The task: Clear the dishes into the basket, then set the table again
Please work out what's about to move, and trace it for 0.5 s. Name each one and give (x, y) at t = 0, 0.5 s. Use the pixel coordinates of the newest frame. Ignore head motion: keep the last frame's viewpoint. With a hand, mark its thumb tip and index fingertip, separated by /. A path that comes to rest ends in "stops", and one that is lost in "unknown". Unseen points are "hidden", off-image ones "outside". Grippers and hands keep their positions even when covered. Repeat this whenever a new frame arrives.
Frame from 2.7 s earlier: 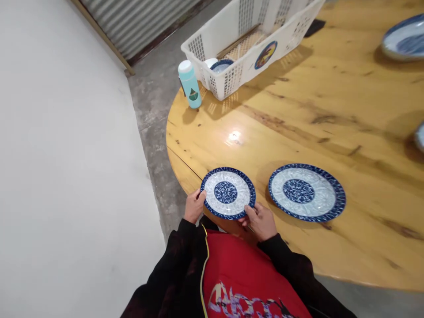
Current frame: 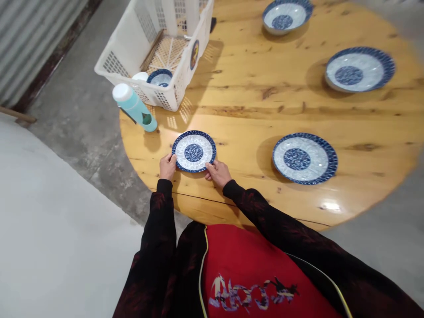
right hand: (203, 162)/(207, 168) (211, 172)/(214, 176)

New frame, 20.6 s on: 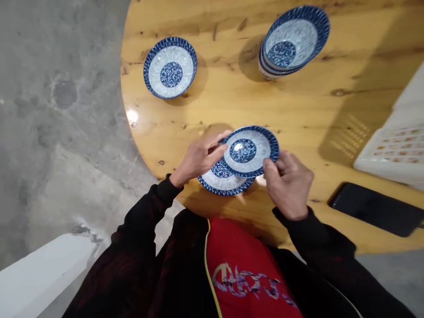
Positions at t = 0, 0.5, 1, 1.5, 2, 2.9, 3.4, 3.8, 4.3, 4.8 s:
small blue and white bowl: (248, 151) (232, 167) (232, 168) (232, 166) (226, 169) stops
left hand: (227, 146)/(230, 135) (213, 162)/(219, 152) (200, 152)/(204, 143) (161, 197)/(166, 190) (147, 240)/(152, 229) (87, 208)/(96, 200) (92, 178)/(101, 172) (102, 158)/(111, 153) (98, 133)/(108, 132) (84, 114)/(96, 114)
right hand: (265, 159)/(263, 156) (243, 175)/(246, 171) (249, 176)/(253, 173) (241, 178)/(246, 186) (256, 212)/(256, 211) (230, 189)/(227, 192) unknown

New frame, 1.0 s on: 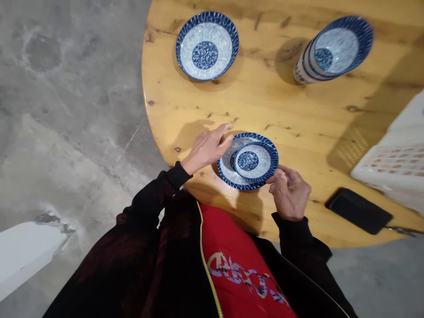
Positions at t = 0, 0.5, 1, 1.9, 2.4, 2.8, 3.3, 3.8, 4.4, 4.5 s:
left hand: (231, 138)/(233, 131) (174, 184)/(178, 177) (151, 229)/(155, 218) (76, 190)/(86, 182) (89, 154)/(99, 149) (107, 131)/(116, 128) (104, 101)/(114, 103) (88, 72)/(101, 78) (73, 61)/(89, 69) (69, 57)/(86, 66)
right hand: (275, 170)/(273, 168) (261, 172)/(266, 179) (271, 206)/(269, 205) (248, 182)/(245, 185) unknown

